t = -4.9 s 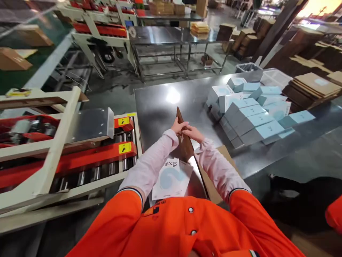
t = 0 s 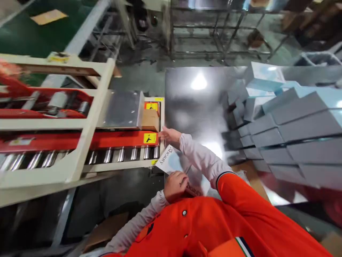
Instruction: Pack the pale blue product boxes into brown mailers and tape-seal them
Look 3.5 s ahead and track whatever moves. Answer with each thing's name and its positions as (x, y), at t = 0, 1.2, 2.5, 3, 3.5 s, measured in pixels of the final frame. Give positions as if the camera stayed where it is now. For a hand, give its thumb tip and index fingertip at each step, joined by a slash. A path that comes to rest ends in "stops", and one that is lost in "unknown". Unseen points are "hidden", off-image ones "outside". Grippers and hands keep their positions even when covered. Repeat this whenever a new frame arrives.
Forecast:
brown cardboard mailer: (250, 178) (227, 210) (223, 222) (235, 197) (205, 194)
pale blue product box: (171, 161) (171, 161) (171, 161) (171, 161) (187, 129)
pale blue product box: (194, 182) (202, 143) stops
left hand: (184, 178)/(187, 177) (238, 185)/(228, 170) (242, 185)/(235, 169) (207, 224)/(220, 224) (189, 131)/(199, 119)

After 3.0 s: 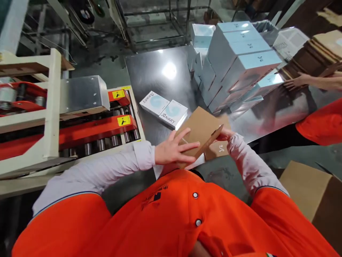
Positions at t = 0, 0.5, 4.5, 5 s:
brown cardboard mailer: (197, 136) (179, 147) hidden hidden
brown cardboard mailer: (218, 146) (218, 146) (173, 145) (175, 145)
left hand: (180, 160)/(189, 156) (159, 106)/(165, 95) (175, 121)/(166, 116) (163, 150)/(157, 148)
right hand: (209, 124)/(210, 132) (199, 136)/(197, 136) (175, 134)/(176, 130) (182, 133)/(184, 134)

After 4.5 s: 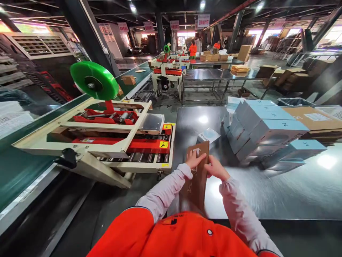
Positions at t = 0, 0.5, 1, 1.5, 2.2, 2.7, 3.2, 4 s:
brown cardboard mailer: (196, 178) (195, 179) (194, 175) (181, 176) (184, 181) (184, 171) (208, 173) (210, 169)
pale blue product box: (208, 137) (208, 137) (208, 137) (208, 137) (208, 137) (208, 137) (208, 137) (218, 143)
left hand: (204, 154)/(197, 150) (185, 180)/(180, 177) (198, 156)/(196, 153) (186, 154)/(190, 142) (193, 159)/(194, 155) (189, 165)/(200, 161) (200, 146)/(200, 144) (207, 146)/(208, 131)
right hand: (203, 165)/(204, 162) (208, 169)/(210, 170) unknown

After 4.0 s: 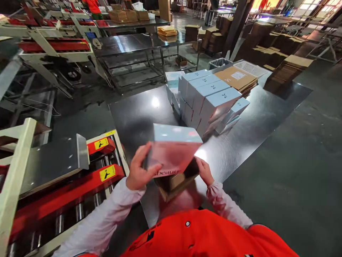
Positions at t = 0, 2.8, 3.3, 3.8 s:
left hand: (161, 160)/(153, 140) (163, 220)/(163, 207) (251, 178)/(245, 169) (253, 151)/(245, 144)
right hand: (197, 158)/(190, 158) (191, 185)/(194, 183) (303, 227)/(300, 226) (278, 156)/(275, 159)

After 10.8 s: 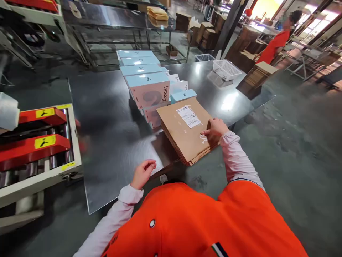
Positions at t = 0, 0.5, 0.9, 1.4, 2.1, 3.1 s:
brown cardboard mailer: (188, 126) (190, 127) (185, 127) (143, 129) (107, 131) (111, 155)
left hand: (157, 164)/(156, 164) (173, 149)/(173, 140) (170, 153)/(172, 141) (129, 166)/(134, 148) (102, 171)/(104, 156) (111, 133)/(110, 128)
right hand: (200, 134)/(209, 125) (201, 134)/(207, 123) (201, 135)/(213, 120) (170, 145)/(184, 126) (143, 139)/(152, 120) (104, 148)/(108, 147)

